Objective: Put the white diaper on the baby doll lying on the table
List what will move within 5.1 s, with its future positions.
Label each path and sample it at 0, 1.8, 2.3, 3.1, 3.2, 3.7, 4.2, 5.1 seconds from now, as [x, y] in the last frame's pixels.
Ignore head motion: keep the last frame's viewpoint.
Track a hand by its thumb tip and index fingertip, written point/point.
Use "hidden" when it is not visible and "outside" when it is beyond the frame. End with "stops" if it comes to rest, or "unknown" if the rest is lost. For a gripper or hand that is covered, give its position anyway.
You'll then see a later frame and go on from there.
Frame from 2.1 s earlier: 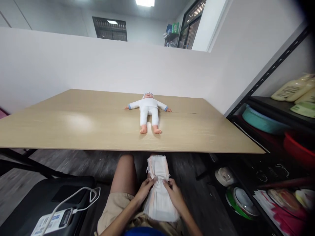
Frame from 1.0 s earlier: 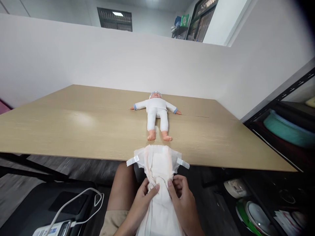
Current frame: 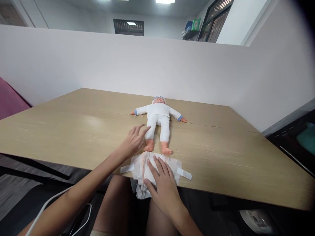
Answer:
white diaper: [152, 173] [154, 133] [155, 133] [155, 133] [155, 133] [155, 133] [156, 131] [156, 125]
baby doll in white outfit: [159, 116] [152, 108] [157, 113] [153, 112] [153, 112] [154, 115] stops
left hand: [142, 141]/[150, 129] [164, 110]/[166, 105] [154, 130]/[159, 122] [137, 138]/[148, 133] [137, 138]/[148, 134] [141, 136]/[148, 134] [145, 132]/[147, 132] [152, 111]/[151, 115]
right hand: [147, 179]/[147, 161] [158, 121]/[157, 122] [165, 129]/[162, 122] [172, 140]/[166, 137] [172, 140]/[165, 137] [165, 145]/[163, 134] [168, 136]/[162, 134] [164, 114]/[163, 118]

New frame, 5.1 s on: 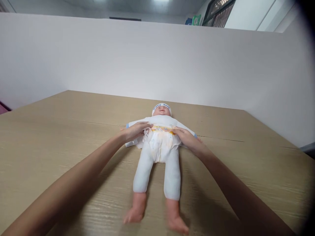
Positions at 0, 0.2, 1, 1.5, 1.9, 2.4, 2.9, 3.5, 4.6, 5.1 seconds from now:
white diaper: [161, 143] [160, 146] [160, 147] [160, 148] [160, 147] [158, 148] [158, 149] [161, 149] stops
right hand: [172, 128]/[170, 133] [175, 133]/[175, 134] [184, 149]/[190, 153] [177, 133]/[181, 141] [175, 148]/[170, 139] [167, 136]/[164, 134] [150, 137]/[157, 137] [157, 132]/[160, 138] [166, 167]/[170, 173] [164, 173]/[165, 169]

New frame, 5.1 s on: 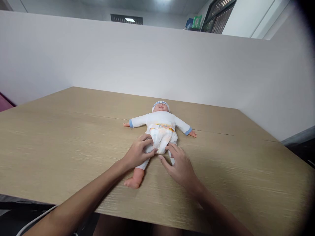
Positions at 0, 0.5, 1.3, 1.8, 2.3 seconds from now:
left hand: [157, 149]/[154, 149] [157, 148]/[152, 140] [154, 140]/[153, 143] [149, 137]/[147, 137] [145, 125]/[140, 117]
right hand: [162, 155]/[163, 152] [166, 148]/[172, 146] [167, 146]/[168, 149] [172, 144]/[173, 147] [178, 128]/[183, 121]

